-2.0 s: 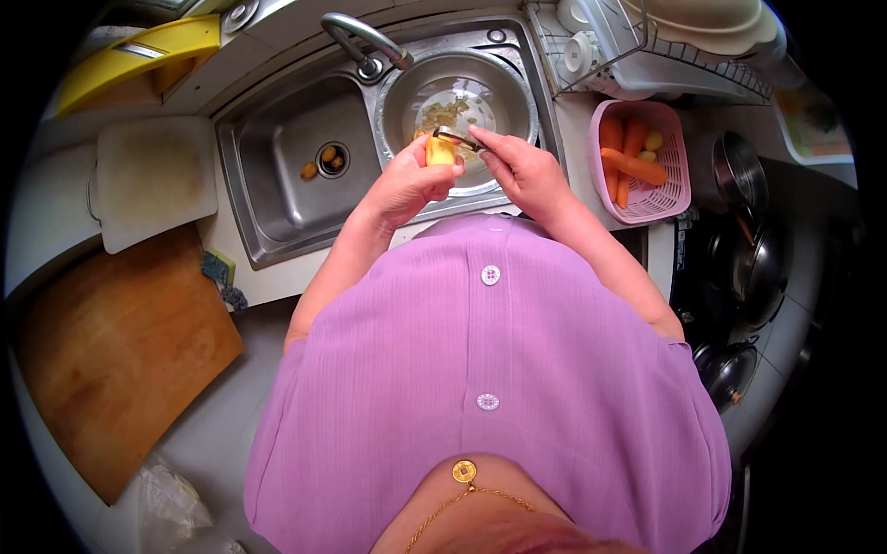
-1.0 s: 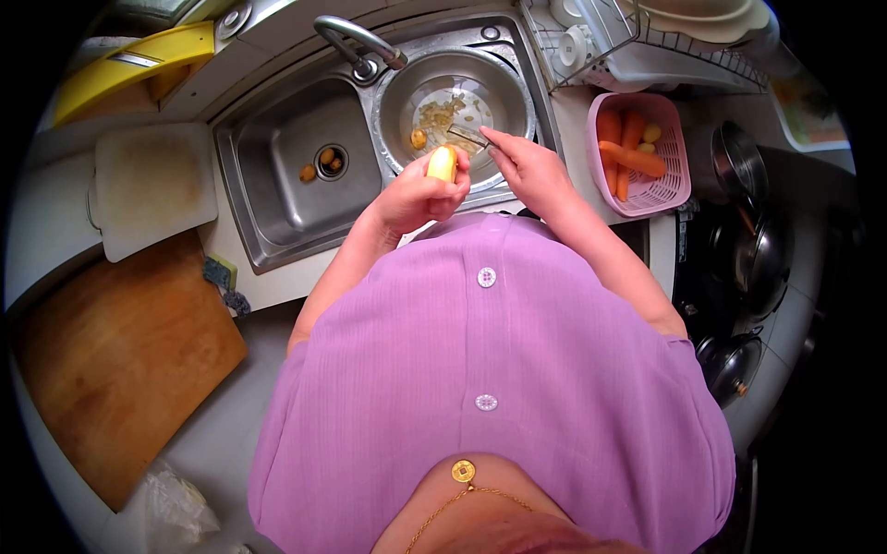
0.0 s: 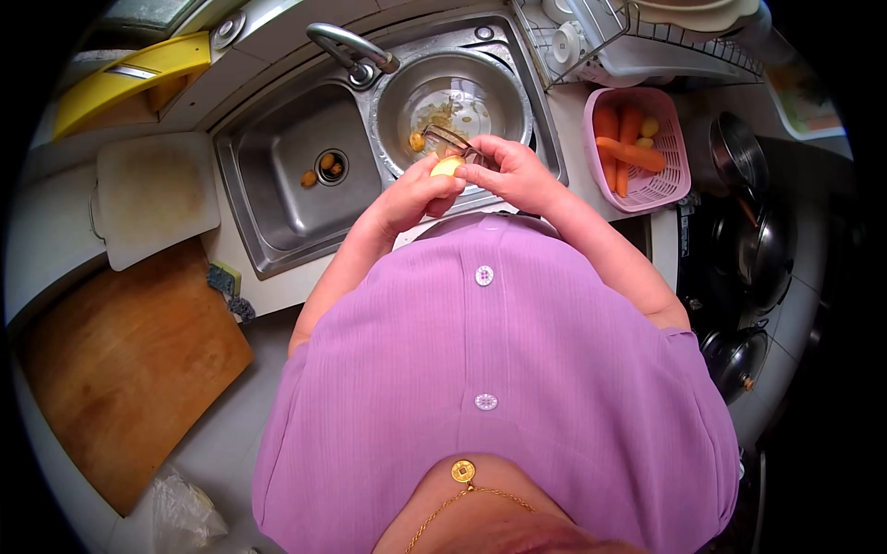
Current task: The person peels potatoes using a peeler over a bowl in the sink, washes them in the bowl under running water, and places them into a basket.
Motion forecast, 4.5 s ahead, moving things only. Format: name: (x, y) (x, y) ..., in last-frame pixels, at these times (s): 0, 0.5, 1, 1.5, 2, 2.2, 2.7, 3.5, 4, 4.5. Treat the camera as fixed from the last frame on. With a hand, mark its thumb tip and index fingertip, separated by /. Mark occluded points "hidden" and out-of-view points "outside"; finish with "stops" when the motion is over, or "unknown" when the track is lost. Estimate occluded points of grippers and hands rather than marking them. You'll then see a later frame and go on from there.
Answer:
metal vegetable peeler: (455, 141) (445, 139) (460, 129) (467, 128) (473, 129) (458, 135) (469, 126) (468, 129) (472, 130) (453, 140)
small pale yellow potato: (446, 168) (430, 155) (429, 152) (432, 154) (433, 155) (433, 155) (438, 161) stops
left hand: (460, 178)/(465, 179) (409, 127)/(449, 151) (400, 127)/(448, 144) (407, 126)/(453, 145) (410, 130)/(443, 144) (410, 131)/(442, 150) (422, 128)/(453, 144) (428, 135)/(456, 159) (419, 135)/(455, 160) (416, 136)/(454, 162)
right hand: (461, 170)/(455, 158) (468, 163)/(454, 130) (480, 150)/(471, 117) (487, 151)/(477, 119) (492, 152)/(481, 123) (483, 156)/(472, 123) (485, 152)/(476, 123) (491, 152)/(473, 125) (495, 151)/(481, 122) (487, 163)/(466, 136)

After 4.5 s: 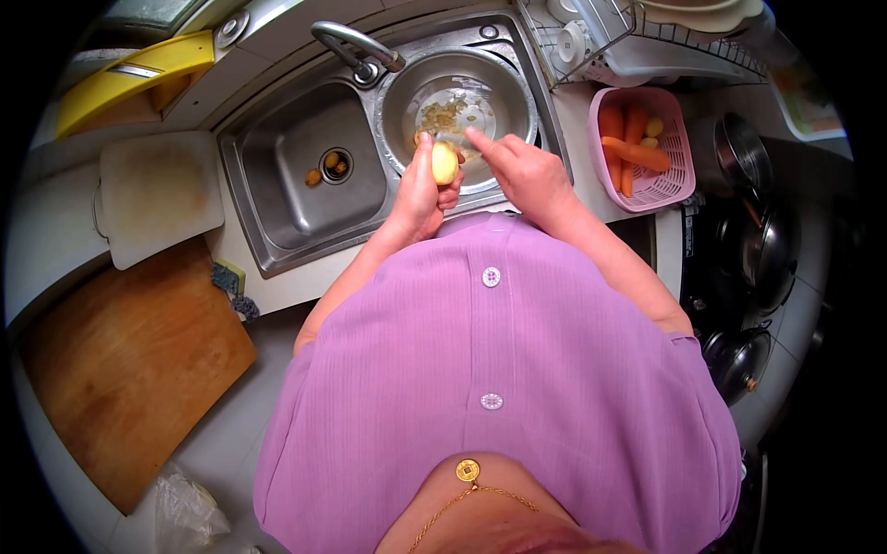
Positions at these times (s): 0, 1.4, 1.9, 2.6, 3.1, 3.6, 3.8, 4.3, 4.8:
metal vegetable peeler: (459, 140) (453, 150) (480, 129) (451, 150) (483, 132) (474, 129) (483, 116) (474, 116) (455, 109)
small pale yellow potato: (443, 163) (443, 160) (449, 153) (443, 157) (452, 154) (452, 154) (444, 147) (422, 138) (429, 143)
left hand: (421, 136)/(460, 161) (466, 164)/(454, 155) (474, 168)/(454, 147) (466, 162)/(455, 153) (469, 169)/(451, 141) (468, 163)/(453, 145) (459, 155)/(453, 137) (436, 153)/(434, 133) (451, 156)/(455, 118)
right hand: (493, 163)/(472, 135) (483, 170)/(464, 141) (497, 150)/(488, 123) (483, 169)/(467, 138) (492, 154)/(495, 138) (473, 145)/(466, 151) (486, 134)/(479, 129) (481, 136)/(482, 132) (447, 133)/(447, 138)

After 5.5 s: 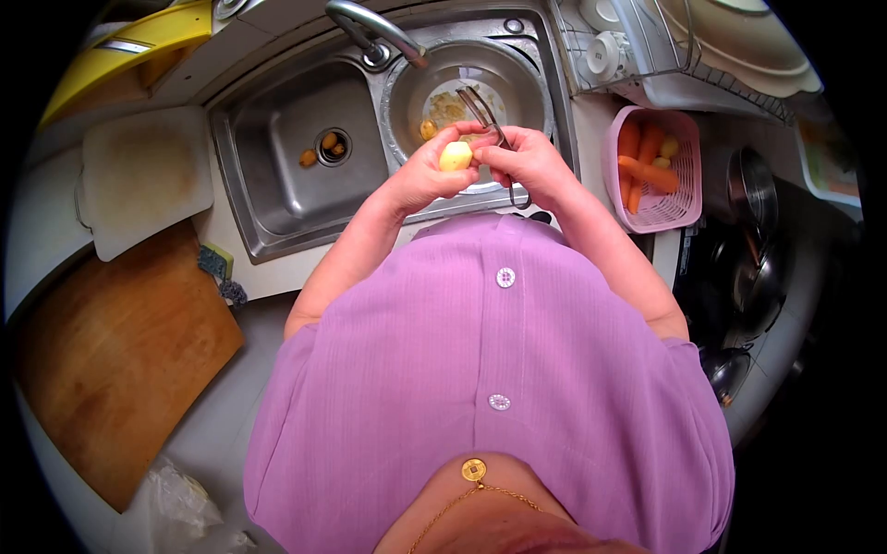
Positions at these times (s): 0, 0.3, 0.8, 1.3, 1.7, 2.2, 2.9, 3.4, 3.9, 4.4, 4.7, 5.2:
metal vegetable peeler: (489, 122) (480, 123) (466, 120) (444, 78) (485, 71) (461, 68) (431, 70) (499, 54) (530, 132) (677, 147) (570, 121) (472, 145)
small pale yellow potato: (456, 157) (351, 93) (338, 23) (412, 83) (457, 68) (457, 81) (456, 101) (520, 102) (538, 157) (667, 157) stops
small golden-brown potato: (428, 129) (428, 129) (428, 129) (428, 129) (428, 129) (428, 129) (428, 129) (428, 129) (432, 130) (436, 132) (440, 133) (442, 156)
chrome faucet handle: (373, 48) (373, 48) (358, 34) (357, 45) (357, 45) (357, 45) (360, 39) (371, 49) stops
left hand: (478, 174)/(482, 128) (370, 80)/(361, 85) (357, 19)/(348, 21) (420, 77)/(409, 66) (455, 55)/(459, 57) (428, 55)/(448, 56) (363, 9)/(367, 7) (332, 54)/(325, 50) (430, 129)/(433, 124) (438, 142)/(439, 135) (434, 129)/(444, 121) (427, 131)/(457, 146)
right hand: (480, 151)/(475, 154) (479, 139)/(475, 153) (470, 133)/(460, 138) (436, 87)/(435, 84) (478, 87)/(478, 96) (442, 86)/(452, 90) (429, 103)/(444, 83) (505, 101)/(492, 90) (524, 164)/(536, 138) (663, 149)/(675, 140) (577, 146)/(580, 129) (496, 169)/(485, 132)

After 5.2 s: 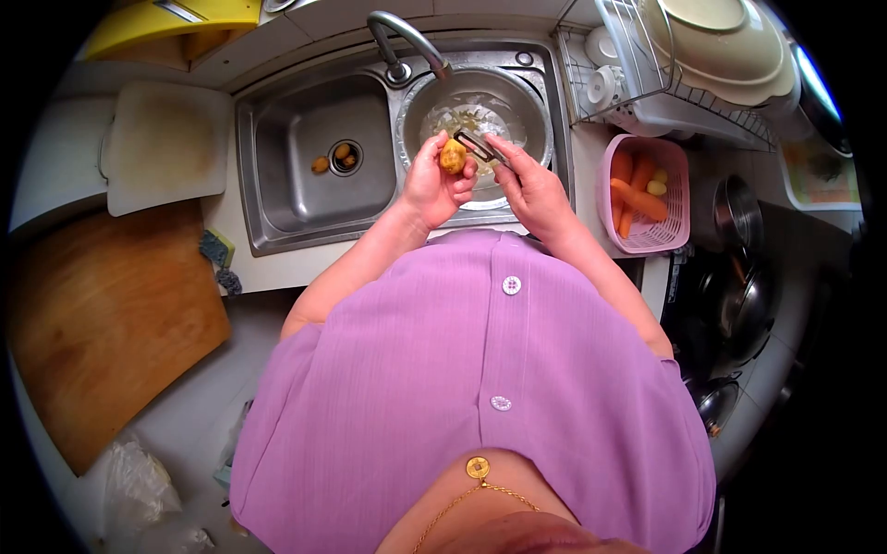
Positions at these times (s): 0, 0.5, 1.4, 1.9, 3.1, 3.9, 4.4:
small golden-brown potato: (452, 157) (467, 170) (451, 161) (465, 169) (456, 166) (463, 174) (449, 159)
left hand: (441, 134)/(467, 149) (452, 142)/(481, 166) (433, 135)/(467, 151) (444, 142)/(481, 172) (437, 142)/(469, 174) (448, 144)/(481, 167) (433, 135)/(462, 158)
right hand: (499, 170)/(492, 136) (503, 174)/(494, 142) (499, 168)/(498, 142) (477, 181)/(478, 158) (495, 178)/(475, 146) (477, 180)/(475, 166) (495, 171)/(489, 140)

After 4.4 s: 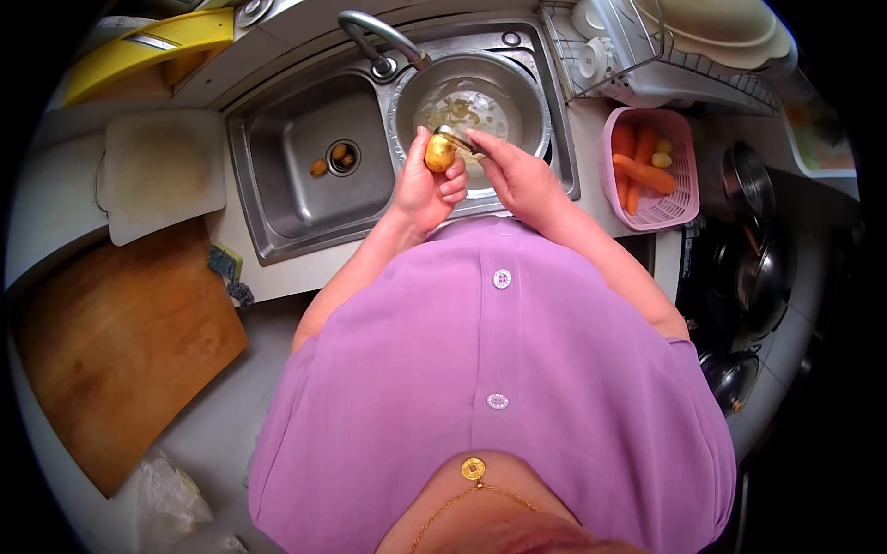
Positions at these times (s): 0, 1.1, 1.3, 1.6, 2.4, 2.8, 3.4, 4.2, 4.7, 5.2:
metal vegetable peeler: (462, 140) (459, 133) (479, 131) (457, 144) (473, 136) (464, 143) (488, 129) (470, 133) (494, 134) (497, 121)
small golden-brown potato: (439, 152) (449, 155) (452, 155) (446, 154) (461, 161) (451, 159) (459, 158) (455, 154) (469, 155) (443, 143)
left hand: (419, 129)/(453, 150) (432, 129)/(463, 157) (436, 126)/(470, 151) (429, 128)/(464, 146) (443, 133)/(479, 160) (430, 132)/(466, 159) (443, 130)/(477, 159) (440, 130)/(468, 158) (490, 161)/(473, 149) (468, 148)/(455, 135)
right hand: (487, 160)/(476, 128) (488, 161)/(472, 129) (499, 152)/(490, 125) (485, 170)/(470, 135) (470, 170)/(475, 152) (490, 168)/(477, 135) (504, 151)/(496, 126) (495, 159)/(485, 129) (491, 153)/(489, 154) (510, 141)/(507, 131)

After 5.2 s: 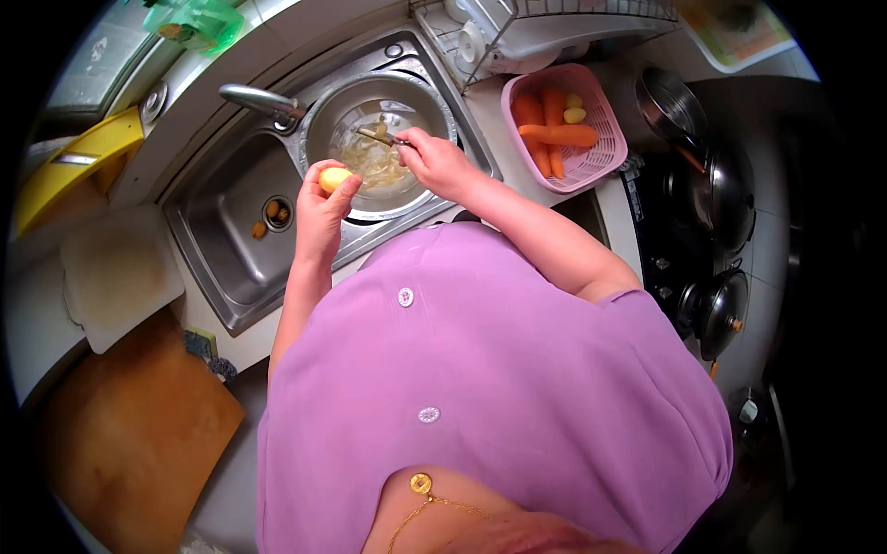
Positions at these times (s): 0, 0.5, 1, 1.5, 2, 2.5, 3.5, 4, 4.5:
metal vegetable peeler: (385, 138) (367, 157) (340, 202) (359, 162) (362, 168) (349, 196) (369, 162) (354, 187) (356, 192)
small golden-brown potato: (335, 180) (330, 193) (341, 192) (341, 199) (342, 200) (351, 200) stops
left hand: (358, 177)/(345, 168) (305, 172)/(338, 175) (317, 175)/(345, 180) (318, 180)/(347, 183) (315, 182)/(347, 185) (327, 183)/(359, 191) (324, 177)/(357, 184) (335, 175)/(364, 188) (328, 177)/(367, 189)
right hand: (402, 153)/(399, 144) (392, 170)/(379, 149) (384, 203)/(349, 189) (394, 170)/(370, 150) (394, 179)/(373, 157) (399, 200)/(357, 186) (401, 173)/(382, 148) (393, 195)/(363, 181) (398, 199)/(365, 181)

